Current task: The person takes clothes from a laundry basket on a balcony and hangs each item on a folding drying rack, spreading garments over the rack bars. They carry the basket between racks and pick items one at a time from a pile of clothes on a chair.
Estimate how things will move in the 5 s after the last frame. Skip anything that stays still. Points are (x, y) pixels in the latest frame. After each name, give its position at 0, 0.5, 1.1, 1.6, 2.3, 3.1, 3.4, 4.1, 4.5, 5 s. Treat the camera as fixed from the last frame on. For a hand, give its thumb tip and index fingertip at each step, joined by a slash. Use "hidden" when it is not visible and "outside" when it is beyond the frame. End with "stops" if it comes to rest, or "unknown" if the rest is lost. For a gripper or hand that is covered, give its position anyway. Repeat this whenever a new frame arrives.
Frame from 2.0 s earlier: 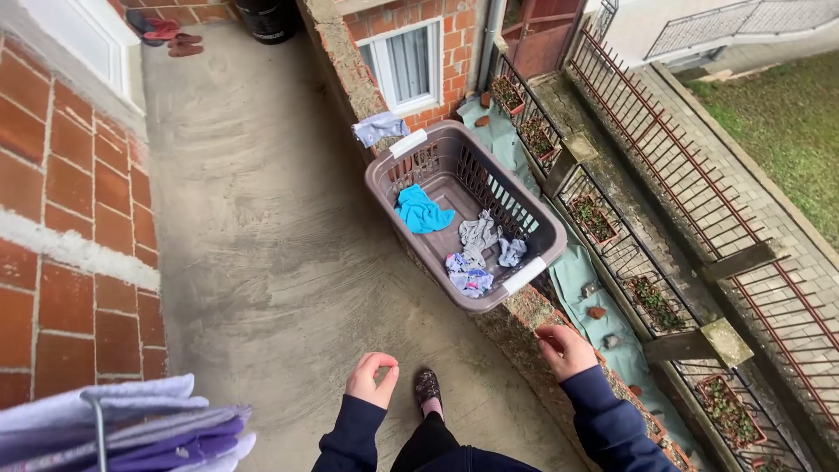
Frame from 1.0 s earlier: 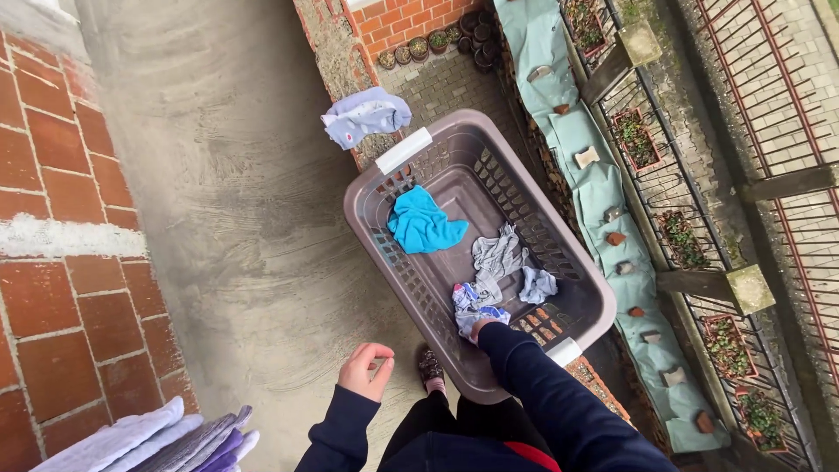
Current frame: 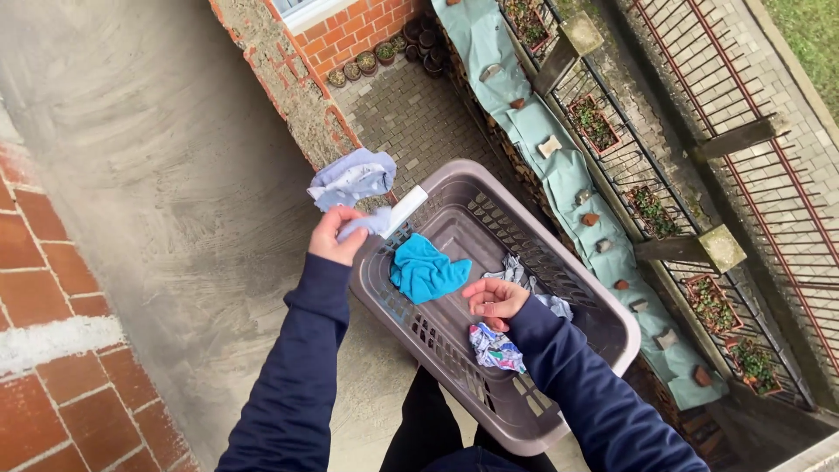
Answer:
small lavender garment: (368, 224) (349, 177) (350, 177) (350, 177) (350, 177) hidden hidden hidden hidden hidden
pale blue-white garment: (556, 307) (556, 307) (541, 312) (505, 328) (453, 344) (355, 182) stops
grey striped cloth: (511, 273) (511, 273) (511, 273) (511, 273) (511, 273) (511, 273) (511, 273) (495, 306) (520, 363) outside
left hand: (363, 230)/(359, 219) (331, 207)/(319, 198) (366, 268)/(356, 257) (467, 317)/(468, 296) (448, 303)/(449, 311) (311, 212)/(303, 190) (307, 227)/(292, 201) (470, 332)/(476, 310) (477, 350)/(486, 344) outside
right hand: (477, 311)/(466, 294) (526, 333)/(529, 320) (533, 308)/(544, 311) (525, 326)/(531, 319) (464, 370)/(447, 320) (463, 226)/(465, 199) (517, 332)/(511, 328) (505, 332)/(509, 312) (598, 413)/(597, 397) outside

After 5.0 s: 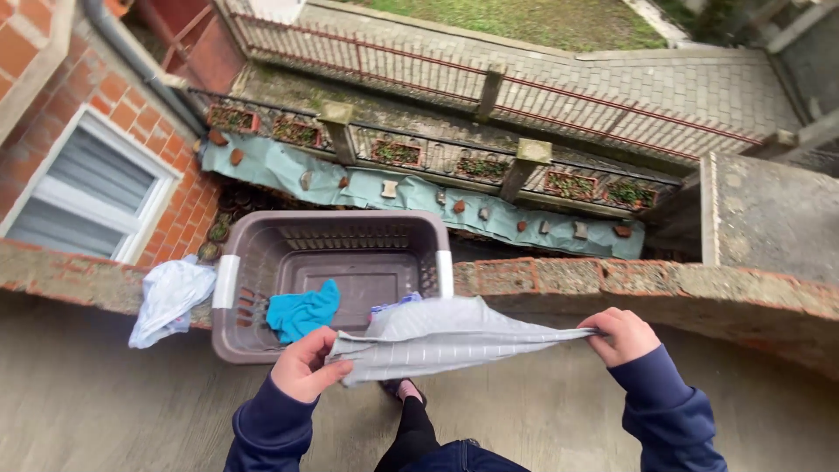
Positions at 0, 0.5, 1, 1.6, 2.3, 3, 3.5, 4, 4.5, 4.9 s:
grey striped cloth: (452, 338) (590, 447) (685, 458) outside outside outside outside outside outside outside
left hand: (351, 364)/(348, 355) (502, 437)/(506, 412) (599, 357)/(595, 331) (830, 410)/outside outside outside outside outside outside outside
right hand: (593, 337)/(581, 332) outside outside outside outside outside outside outside outside outside

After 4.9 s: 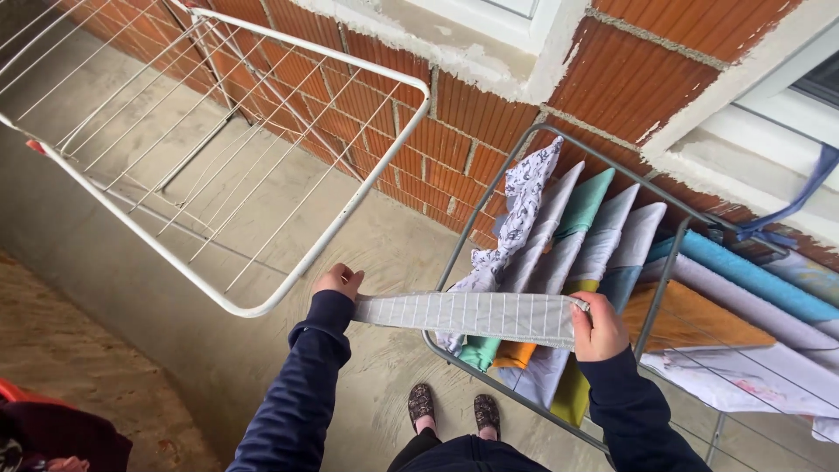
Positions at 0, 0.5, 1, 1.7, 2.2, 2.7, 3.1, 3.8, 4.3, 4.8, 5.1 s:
grey striped cloth: (465, 315) (503, 326) (481, 308) (473, 306) (469, 315) (409, 307) (413, 308) (393, 307) (423, 313) stops
left hand: (363, 273)/(352, 279) (379, 297)/(375, 291) (414, 296)/(426, 304) (373, 285)/(366, 280) (371, 301)/(361, 290) (378, 301)/(369, 294) (381, 299)/(374, 291) (350, 291)/(339, 286) (374, 312)/(365, 303) (393, 284)/(399, 293) (511, 331)/(492, 354)
right hand: (574, 305)/(575, 295) (582, 329)/(587, 315) (554, 303)/(547, 284) (587, 297)/(583, 280) (570, 327)/(579, 295) (448, 301)/(456, 287) (428, 308)/(454, 289) (423, 303)/(426, 298) (437, 314)/(436, 301) (529, 406)/(519, 382) outside

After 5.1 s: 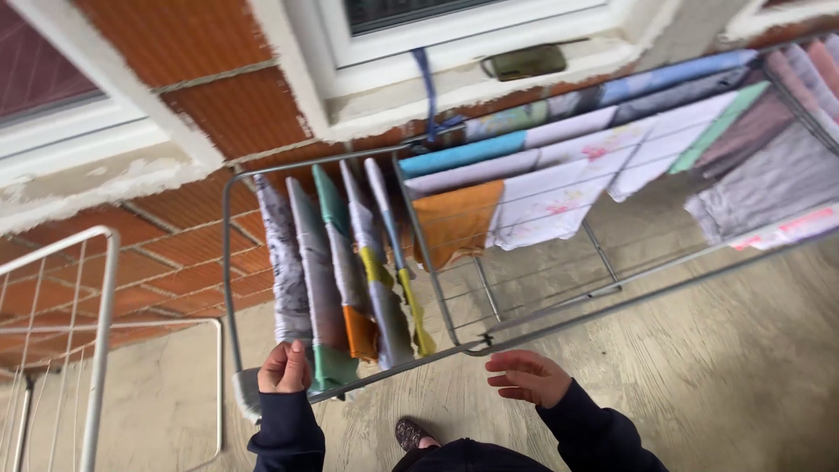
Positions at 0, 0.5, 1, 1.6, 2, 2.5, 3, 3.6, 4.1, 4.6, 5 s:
left hand: (296, 344)/(299, 374) (573, 345)/(542, 355) (748, 316)/(718, 307) outside outside outside outside outside outside outside outside
right hand: (505, 374)/(493, 362) outside outside outside outside outside outside outside outside outside outside

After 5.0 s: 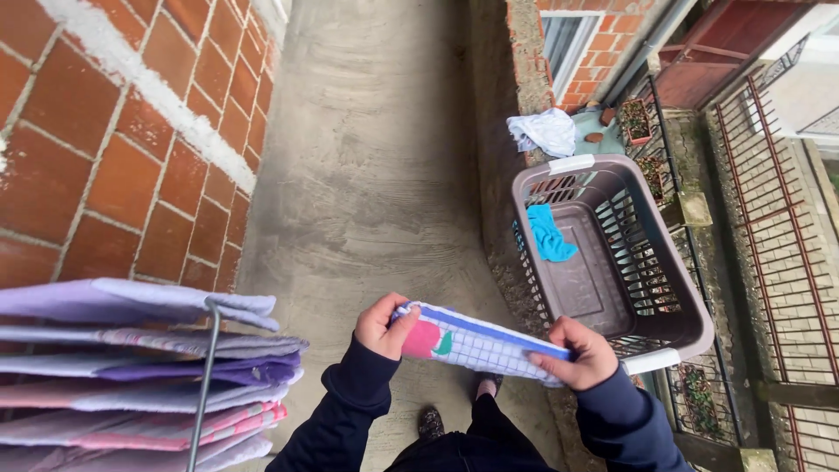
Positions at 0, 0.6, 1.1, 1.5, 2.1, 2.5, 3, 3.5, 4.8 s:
blue-edged checked towel with pink print: (478, 347) (418, 408) outside outside outside outside outside outside hidden
left hand: (415, 310)/(410, 318) (396, 417)/(402, 407) outside outside outside outside outside outside unknown
right hand: (532, 358)/(562, 356) (471, 416)/(454, 363) outside outside outside outside outside outside unknown

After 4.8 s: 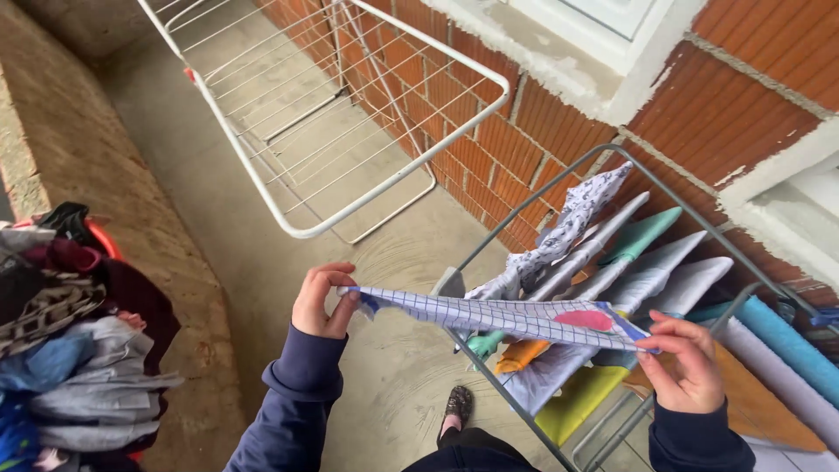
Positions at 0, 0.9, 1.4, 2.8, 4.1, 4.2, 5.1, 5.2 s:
blue-edged checked towel with pink print: (498, 319) (495, 270) (503, 273) (493, 245) hidden hidden hidden hidden
left hand: (352, 291)/(350, 288) (427, 190)/(425, 191) (444, 196)/(448, 194) (467, 261)/(476, 262) outside outside outside outside
right hand: (642, 350)/(644, 343) (584, 299)/(595, 290) (592, 312)/(604, 312) (472, 258)/(470, 250) outside outside outside outside

